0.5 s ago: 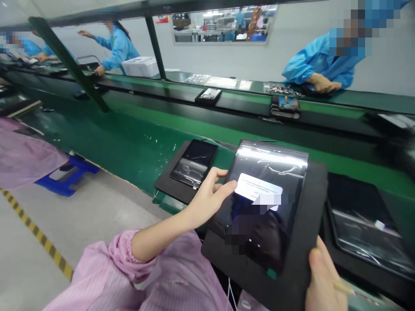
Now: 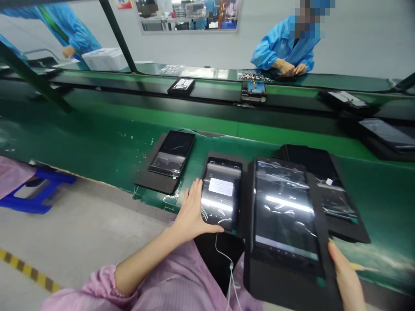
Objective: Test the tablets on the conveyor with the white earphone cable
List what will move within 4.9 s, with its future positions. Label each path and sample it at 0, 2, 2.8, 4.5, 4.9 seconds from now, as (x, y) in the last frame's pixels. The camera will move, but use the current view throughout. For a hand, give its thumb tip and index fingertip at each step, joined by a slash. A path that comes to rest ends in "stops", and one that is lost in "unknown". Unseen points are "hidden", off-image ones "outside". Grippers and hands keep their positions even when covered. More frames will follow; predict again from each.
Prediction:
black tablet on a foam pad: (285, 218) (259, 182) stops
black tablet on a foam pad: (221, 192) (216, 183) (206, 201) (205, 199) (206, 211)
white earphone cable: (230, 268) hidden (211, 263) (239, 197) (251, 200)
left hand: (221, 232)/(201, 178) (210, 217)/(199, 171) (197, 243)/(181, 189) (190, 214)/(184, 185) (188, 195)/(189, 193)

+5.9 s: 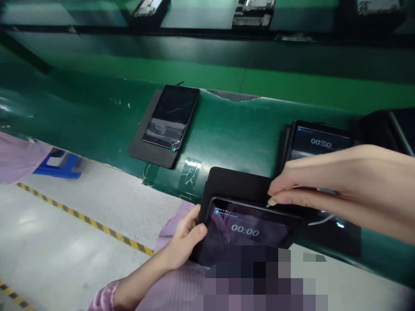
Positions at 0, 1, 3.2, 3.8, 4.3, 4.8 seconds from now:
black tablet on a foam pad: (245, 246) (215, 198) hidden (221, 167) stops
white earphone cable: (324, 219) (249, 184) hidden hidden (256, 137) (257, 137)
left hand: (204, 224)/(218, 215) (194, 172)/(198, 178) unknown

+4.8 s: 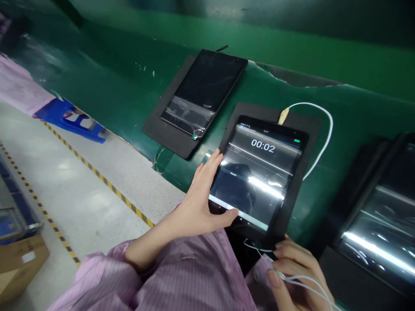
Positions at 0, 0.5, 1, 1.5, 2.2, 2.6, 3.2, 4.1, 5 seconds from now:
black tablet on a foam pad: (386, 216) (386, 216) (386, 216) (386, 216) (386, 216) (386, 216) (386, 216) (278, 194) (273, 194)
black tablet on a foam pad: hidden hidden (249, 201) (249, 181) (272, 187) (320, 166) hidden hidden hidden
white earphone cable: (327, 145) (320, 149) (316, 160) (311, 158) (304, 159) (344, 210) outside (402, 259) outside
left hand: (234, 208)/(224, 152) (237, 236)/(225, 156) (233, 231)/(218, 151) (229, 214)/(218, 156) (228, 203)/(219, 156) (224, 200)/(229, 158) (373, 84)/(375, 29) (240, 225)/(248, 174) (235, 228)/(247, 173)
right hand: (271, 261)/(270, 269) (247, 270)/(232, 256) (309, 127)/(306, 142) (275, 105)/(280, 121) (287, 79)/(285, 95) unknown

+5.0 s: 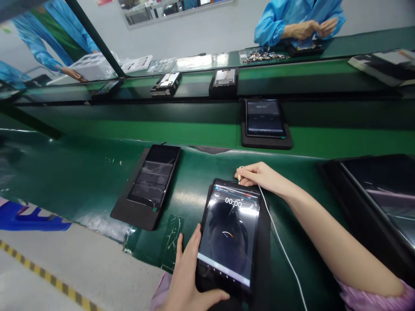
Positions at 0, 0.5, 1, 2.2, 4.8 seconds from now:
white earphone cable: (282, 246) (279, 231) (279, 233) hidden hidden
left hand: (213, 287)/(196, 229) (216, 292)/(196, 229) (213, 294)/(195, 229) (213, 258)/(199, 222) (221, 261)/(202, 225)
right hand: (233, 170)/(238, 180) (241, 167)/(242, 178) (235, 170)/(241, 181) unknown

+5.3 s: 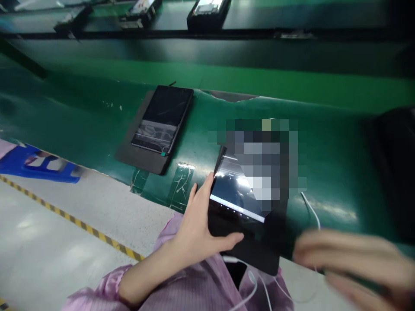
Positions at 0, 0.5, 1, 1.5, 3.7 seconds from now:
white earphone cable: (314, 216) (309, 182) (310, 187) (305, 184) (327, 214)
left hand: (240, 232)/(212, 172) (238, 263)/(216, 194) (245, 261)/(217, 199) (246, 258)/(218, 196) (223, 213)/(209, 174)
right hand: (311, 227)/(295, 226) (259, 117)/(259, 133) (256, 131)/(260, 141) (258, 132)/(260, 141) unknown

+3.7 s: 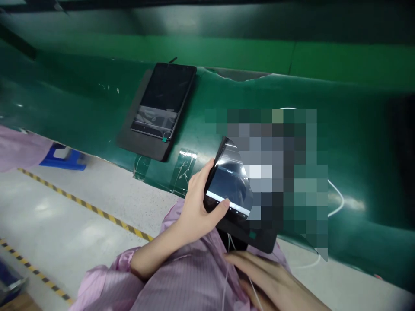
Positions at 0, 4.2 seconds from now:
left hand: (226, 199)/(213, 160) (234, 224)/(208, 164)

